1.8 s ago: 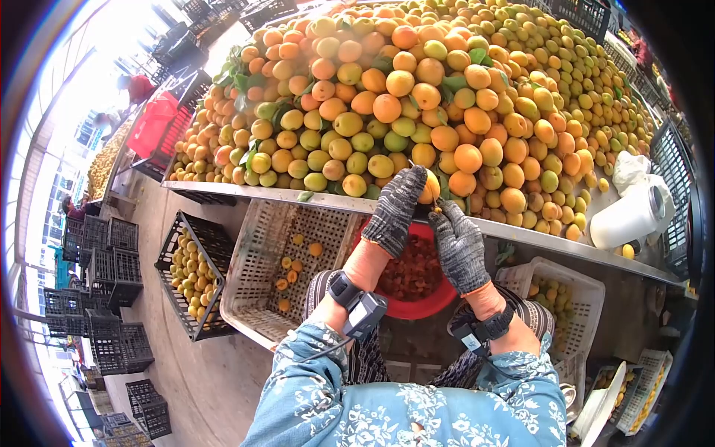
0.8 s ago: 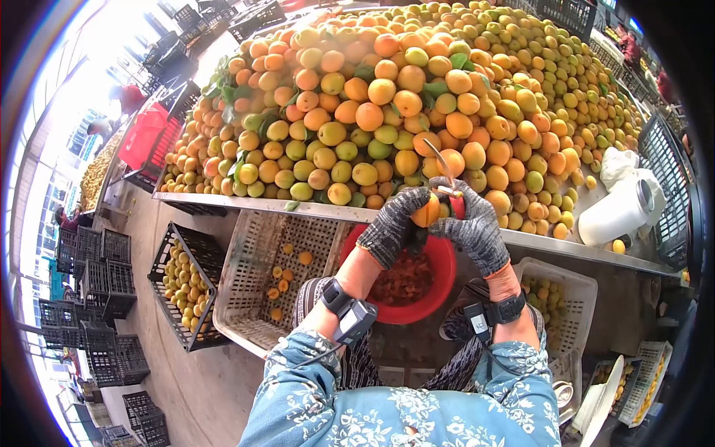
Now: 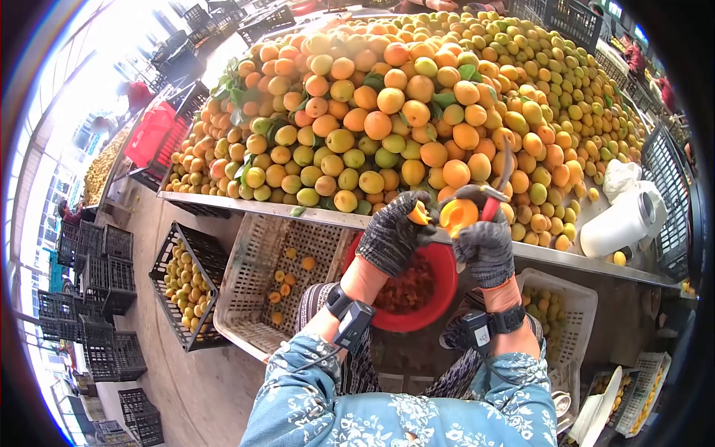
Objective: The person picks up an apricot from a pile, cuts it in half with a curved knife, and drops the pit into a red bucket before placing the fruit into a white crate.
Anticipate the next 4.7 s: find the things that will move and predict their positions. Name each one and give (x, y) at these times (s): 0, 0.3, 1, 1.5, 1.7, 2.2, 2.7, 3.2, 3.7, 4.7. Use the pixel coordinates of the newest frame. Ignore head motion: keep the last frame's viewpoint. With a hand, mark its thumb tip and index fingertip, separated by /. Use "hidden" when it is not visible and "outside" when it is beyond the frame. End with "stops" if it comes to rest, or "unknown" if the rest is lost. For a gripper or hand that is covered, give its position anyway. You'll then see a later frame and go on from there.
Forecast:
curved knife with red handle: (498, 188) (505, 192) (537, 191) (516, 185) (515, 187) (520, 190) (566, 182) (512, 193) (507, 188) (463, 186)
orange apricot: (440, 215) (417, 233) (444, 254) (437, 265) (435, 263) (424, 223) (303, 228) hidden hidden hidden
yellow-orange apricot: (505, 213) (505, 213) (505, 213) (505, 213) (505, 213) (505, 213) (505, 213) (502, 213) (469, 217) (425, 191)
left hand: (407, 197)/(423, 199) (407, 208)/(422, 209) (443, 220)/(453, 226) (441, 231)/(446, 229) (445, 228)/(461, 224) (439, 235)/(433, 219) (317, 217)/(313, 214) (448, 209)/(446, 204) (466, 226)/(457, 199) (437, 207)/(429, 182)
right hand: (469, 233)/(460, 204) (470, 218)/(465, 197) (499, 190)/(494, 192) (480, 184)/(478, 187) (496, 185)/(484, 194) (493, 192)/(487, 194) (541, 185)/(540, 188) (506, 214)/(518, 206) (483, 217)/(479, 204) (464, 204)/(460, 197)

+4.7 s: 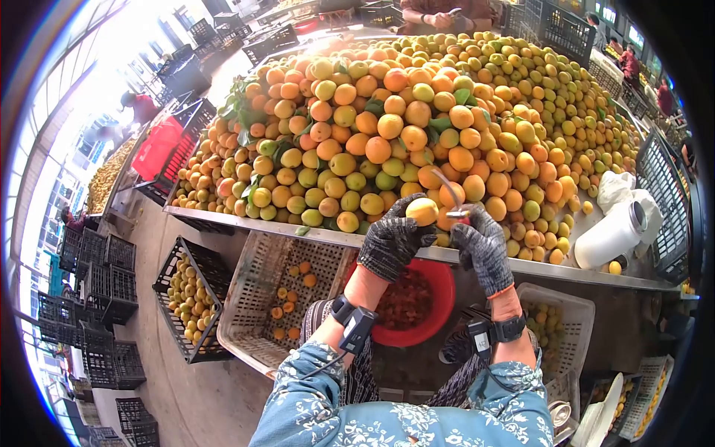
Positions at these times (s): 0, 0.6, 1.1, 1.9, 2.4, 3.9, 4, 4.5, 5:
curved knife with red handle: (457, 207) (431, 227) (429, 228) (426, 231) (417, 234) (430, 225) (430, 226) (433, 229) (427, 232)
yellow-orange apricot: (421, 212) (404, 214) (402, 214) (407, 220) (404, 224) (415, 215) (412, 211) (419, 217) (415, 220)
left hand: (433, 227)/(426, 203) (405, 208)/(412, 205) (392, 206)/(413, 198) (396, 206)/(417, 211) (396, 209)/(413, 215) (416, 214)/(420, 210) (415, 210)/(415, 199) (424, 213)/(423, 208) (412, 208)/(418, 209)
right hand: (457, 224)/(454, 218) (437, 240)/(433, 244) (432, 242)/(430, 241) (424, 242)/(425, 237) (412, 246)/(410, 242) (428, 236)/(426, 230) (428, 240)/(426, 235) stops

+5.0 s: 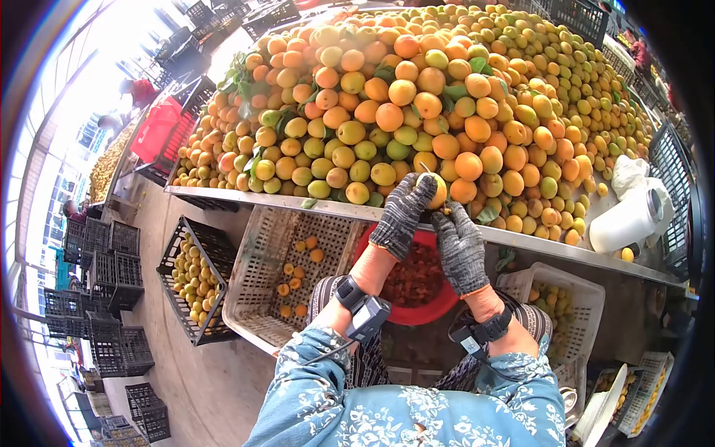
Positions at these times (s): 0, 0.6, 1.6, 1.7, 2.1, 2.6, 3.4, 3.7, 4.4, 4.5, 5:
curved knife with red handle: (444, 205) (435, 208) (480, 185) (493, 184) (438, 212) (561, 183) (543, 181) (536, 180) (446, 199) (467, 201) (539, 168)
yellow-orange apricot: (431, 191) (425, 196) (451, 211) (451, 205) (431, 213) (466, 242) (468, 252) (458, 249) (431, 232) (427, 226) (297, 224)
left hand: (428, 178)/(434, 180) (415, 181)/(425, 183) (444, 200)/(451, 212) (432, 194)/(445, 201) (413, 177)/(430, 181) (462, 226)/(474, 218) (471, 223)/(480, 230) (460, 217)/(470, 231) (439, 204)/(446, 203) (434, 204)/(438, 202) (293, 196)/(301, 193)
right hand: (441, 216)/(443, 207) (430, 226)/(437, 213) (456, 219)/(455, 199) (479, 208)/(464, 192) (432, 240)/(437, 200) (540, 181)/(531, 177) (518, 180)/(516, 180) (517, 176)/(508, 184) (438, 215)/(445, 207) (447, 215)/(449, 210) (509, 179)/(511, 173)

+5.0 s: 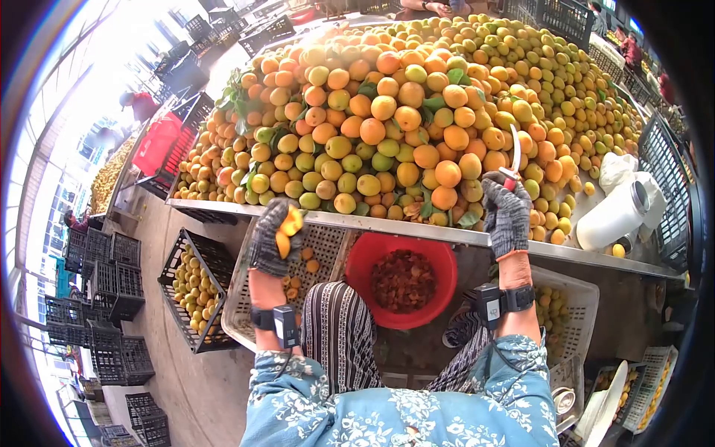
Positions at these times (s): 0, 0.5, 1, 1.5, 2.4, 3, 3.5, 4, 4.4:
curved knife with red handle: (513, 170) (502, 165) (501, 170) (433, 194) (422, 204) stops
round orange apricot: (448, 173) (448, 173) (449, 174) (398, 177) (408, 188) (401, 180) (410, 188) stops
left hand: (284, 206)/(291, 204) (424, 191)/(418, 166) (454, 190)/(442, 163) (391, 174)/(401, 172) (410, 189)/(411, 172) (393, 168)/(407, 178) (404, 175)/(411, 167) (414, 180)/(422, 180) (406, 176)/(414, 179)
right hand: (484, 182)/(485, 177) (477, 176)/(482, 167) (478, 183)/(482, 180) (439, 207)/(433, 206) (418, 213)/(418, 206) (420, 217)/(422, 207) stops

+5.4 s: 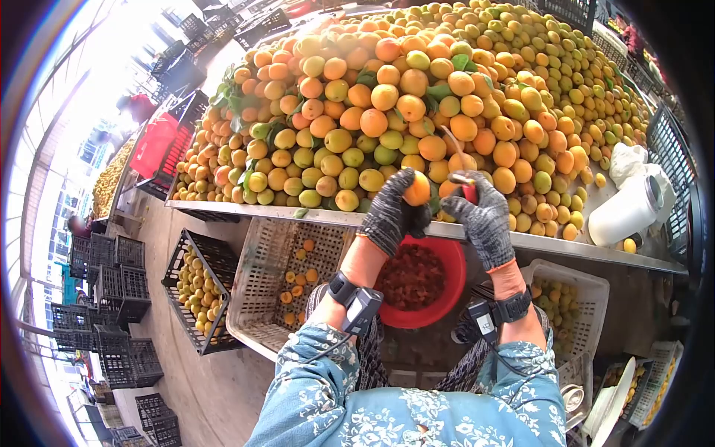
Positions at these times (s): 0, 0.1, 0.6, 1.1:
curved knife with red handle: (464, 173) (453, 172) (474, 175) (514, 167)
round orange apricot: (416, 188) (432, 197) (443, 207) (449, 191)
left hand: (407, 172)/(422, 185) (425, 181)/(437, 195) (438, 190)/(445, 201) (405, 175)/(432, 185)
right hand: (446, 202)/(453, 181) (438, 205)/(446, 175) (441, 216)/(437, 191) (475, 195)/(470, 172)

